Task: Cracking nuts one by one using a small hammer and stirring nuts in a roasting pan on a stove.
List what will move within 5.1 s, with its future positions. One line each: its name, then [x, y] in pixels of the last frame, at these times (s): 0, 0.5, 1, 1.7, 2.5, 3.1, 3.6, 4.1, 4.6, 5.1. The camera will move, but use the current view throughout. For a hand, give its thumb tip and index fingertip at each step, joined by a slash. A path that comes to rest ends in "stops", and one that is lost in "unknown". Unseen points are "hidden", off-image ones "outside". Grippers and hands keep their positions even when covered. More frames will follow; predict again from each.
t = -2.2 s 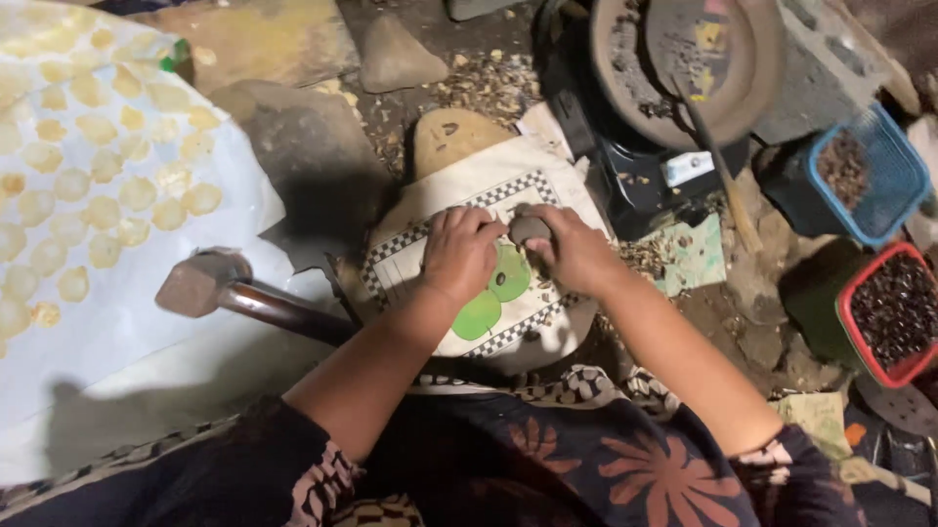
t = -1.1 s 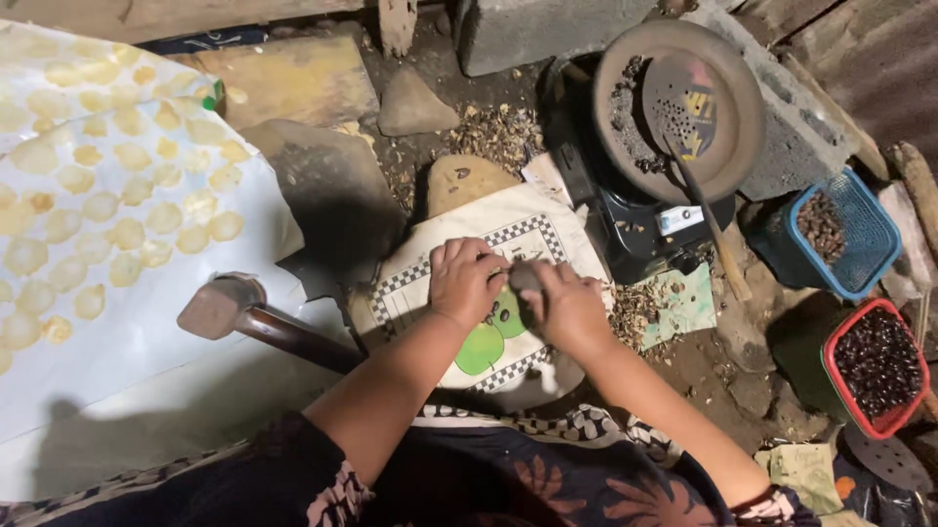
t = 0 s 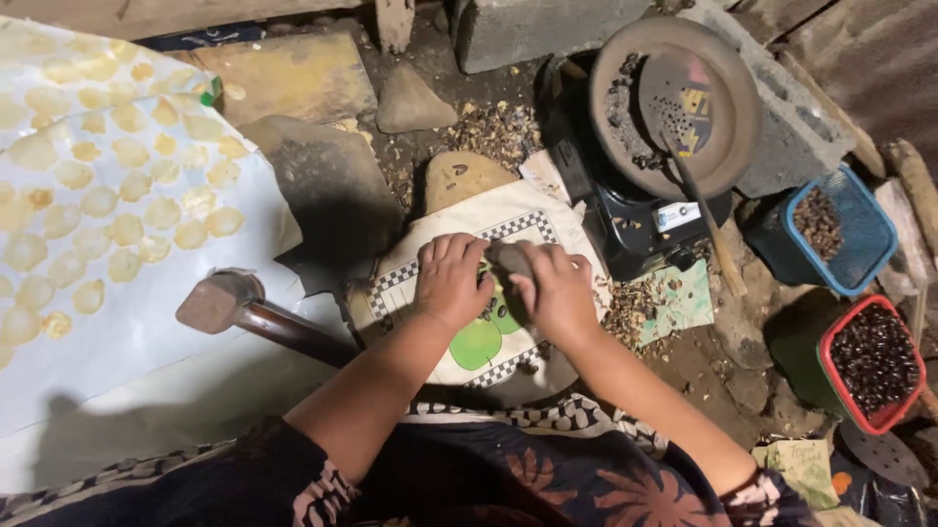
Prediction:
round grey stone: [511, 259] [512, 263] [514, 247] [498, 243] [567, 255] [550, 257] [541, 253] [548, 229] stops
left hand: [489, 274]/[488, 247] [488, 272]/[486, 258] [485, 277]/[480, 229] [485, 284]/[476, 235] [516, 294]/[517, 288] [508, 271]/[503, 240] [481, 252]/[481, 226] [470, 238]/[470, 230] [462, 224]/[473, 223] [467, 262]/[473, 263]
right hand: [514, 274]/[519, 242] [513, 281]/[516, 248] [511, 267]/[519, 235] [500, 262]/[503, 232] [564, 264]/[575, 237] [546, 273]/[556, 243] [538, 269]/[544, 239] [524, 270]/[524, 257] [537, 274]/[539, 267] [526, 290]/[526, 279]

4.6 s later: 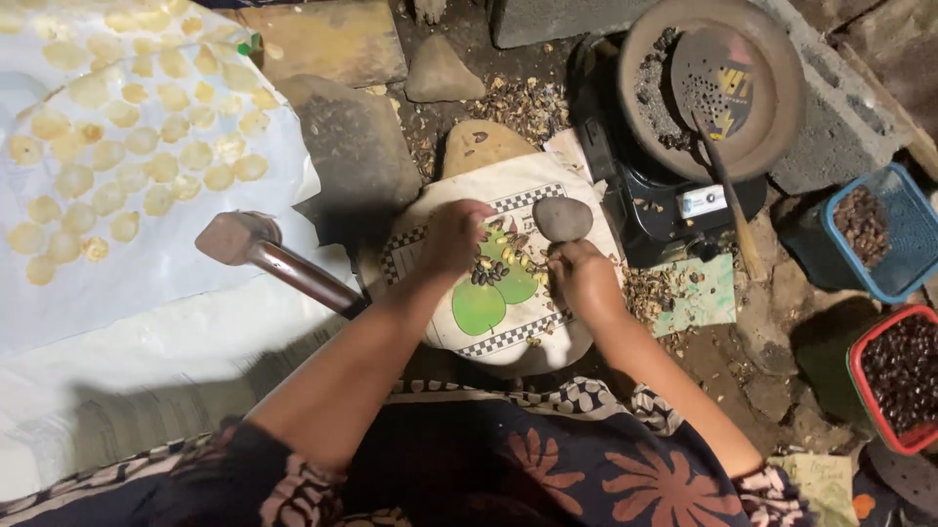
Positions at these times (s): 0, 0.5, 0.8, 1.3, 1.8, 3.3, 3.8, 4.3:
metal hammer: [264, 252] [264, 252] [264, 252] [264, 252] [264, 252] [264, 252] [264, 252] [245, 275]
handful of pale nut kernels: [513, 253] [513, 253] [513, 253] [513, 253] [474, 277] [445, 230] [457, 253] hidden
left hand: [482, 211]/[493, 211] [485, 250]/[491, 251] [479, 272]/[484, 275] [479, 248]/[480, 260] [483, 249]/[484, 254] [467, 220]/[469, 213] [480, 228]/[486, 228] [196, 124]/[208, 131]
right hand: [557, 267]/[559, 260] [544, 283]/[545, 271] [542, 281]/[538, 274] [518, 266]/[519, 258] [521, 249]/[519, 243] [532, 242]/[529, 235] [520, 248]/[515, 228] [303, 304]/[326, 266]

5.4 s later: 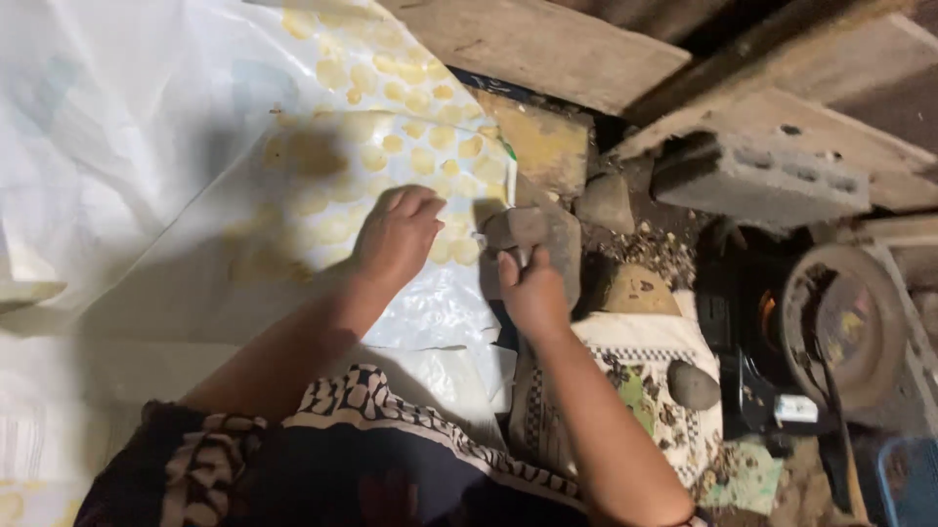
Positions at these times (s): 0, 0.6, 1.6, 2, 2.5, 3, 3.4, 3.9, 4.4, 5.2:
metal hammer: [517, 242] [533, 234] [521, 292] [516, 298] [478, 293] [521, 249] [517, 234] [466, 260] [478, 253] [428, 273]
handful of pale nut kernels: hidden hidden [416, 243] [414, 249] [412, 255] [410, 262] hidden hidden hidden hidden
left hand: [444, 225]/[444, 201] [448, 241]/[457, 230] [414, 250]/[413, 233] [426, 260]/[425, 256] [423, 251]/[427, 232] [409, 264]/[408, 252] [432, 265]/[426, 261] [387, 274]/[383, 264] [401, 278]/[397, 268] [355, 282]/[360, 274]
right hand: [507, 252]/[528, 259] [512, 253]/[539, 254] [500, 302]/[528, 310] [499, 304]/[523, 314] [466, 313]/[497, 313] [498, 268]/[526, 269] [488, 257]/[521, 260] [459, 279]/[492, 278] [460, 278]/[485, 280] [420, 293]/[453, 293]

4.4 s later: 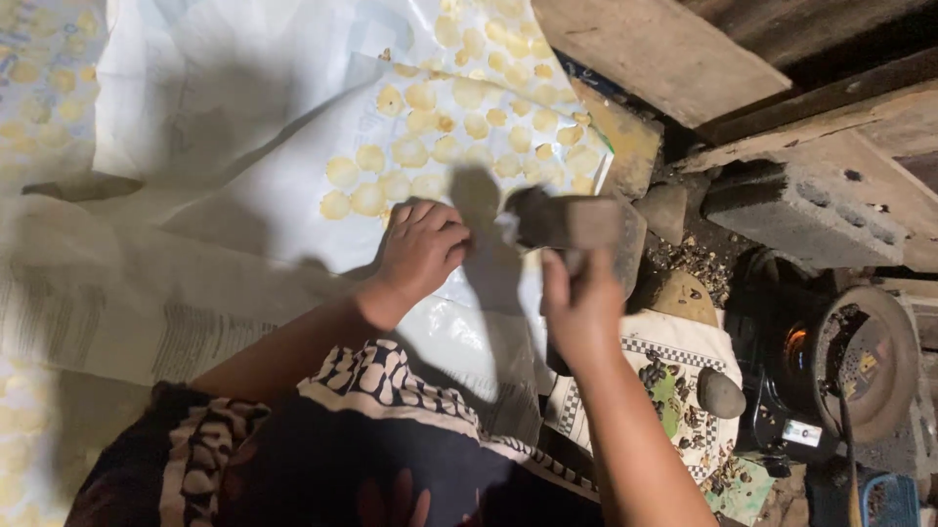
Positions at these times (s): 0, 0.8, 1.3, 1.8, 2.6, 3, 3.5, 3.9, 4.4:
metal hammer: [572, 239] [502, 251] [473, 252] [471, 270] [510, 232] [481, 234] [446, 247] [441, 257] [400, 244]
handful of pale nut kernels: hidden hidden hidden [383, 221] hidden hidden hidden [364, 232] hidden
left hand: [467, 252]/[465, 242] [428, 246]/[434, 239] [407, 223]/[411, 215] [389, 227]/[384, 221] [378, 237]/[384, 224] [400, 246]/[392, 236] [371, 232]/[371, 219] [366, 237]/[364, 227] [364, 242]/[358, 232]
right hand: [540, 260]/[561, 268] [485, 270]/[514, 276] [458, 273]/[492, 267] [459, 290]/[493, 283] [479, 257]/[515, 262] [469, 259]/[495, 267] [437, 268]/[469, 264] [431, 275]/[462, 271] [405, 259]/[407, 239]

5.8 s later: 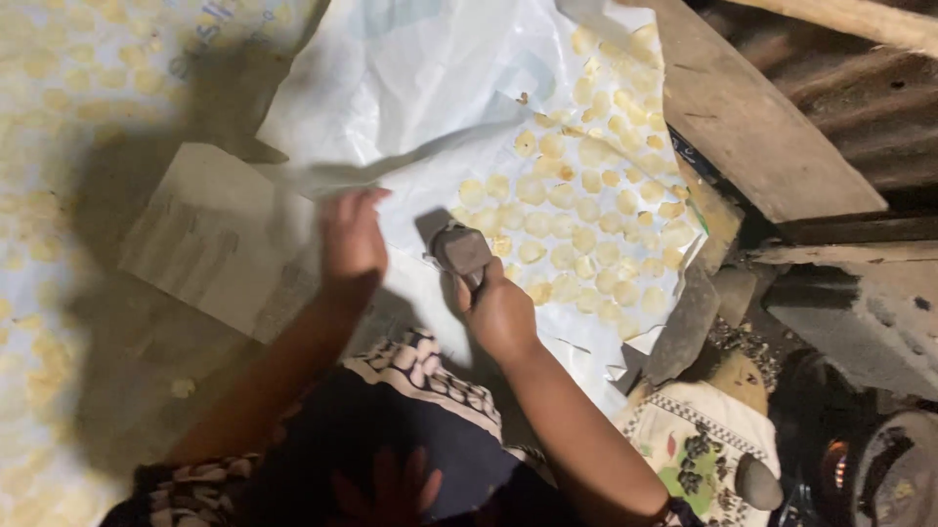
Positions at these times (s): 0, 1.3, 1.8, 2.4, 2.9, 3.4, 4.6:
metal hammer: [466, 261] [546, 383] [604, 338] [624, 292] [604, 334] [642, 331] [642, 331]
slotted ladle with wooden handle: [907, 525] [907, 525] [907, 525] [907, 525] [907, 525] [907, 525] outside
white plastic sheet with flattened chips: [550, 222] [553, 256] [615, 208] [596, 214] stops
left hand: [384, 217]/[394, 192] [529, 159]/[526, 156] [643, 101]/[642, 97] [500, 378]/[523, 354] [551, 292]/[574, 237] [564, 301]/[588, 234] unknown
right hand: [460, 283]/[489, 278] [530, 411]/[556, 386] [576, 351]/[599, 357] [609, 302]/[616, 310] [585, 353]/[596, 358] [687, 412]/[687, 409] outside

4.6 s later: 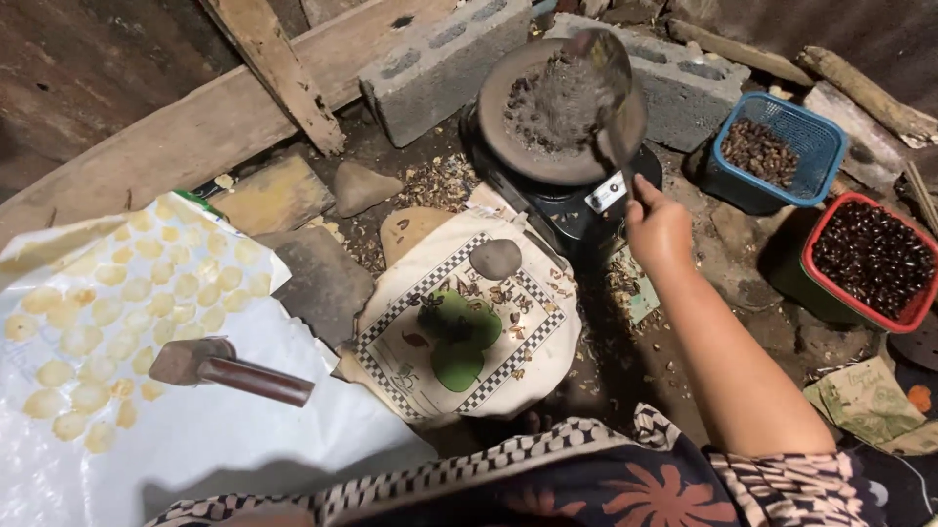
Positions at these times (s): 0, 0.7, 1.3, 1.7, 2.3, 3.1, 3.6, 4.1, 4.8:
round grey stone: [495, 259] [495, 259] [495, 259] [477, 274] [489, 312] [465, 329] [468, 329] [473, 319] [459, 322]
slotted ladle with wooden handle: [619, 135] [581, 98] [564, 142] stops
small heap of dark roasted nuts: [454, 312] [454, 312] [430, 332] [454, 343] hidden hidden hidden hidden hidden
right hand: [630, 206]/[633, 180] [653, 197]/[651, 168] [463, 296]/[464, 267] [470, 272]/[478, 246] [482, 337]/[485, 301] [461, 352]/[454, 316] [464, 355]/[458, 320] [459, 339]/[459, 304] [454, 346]/[446, 315]

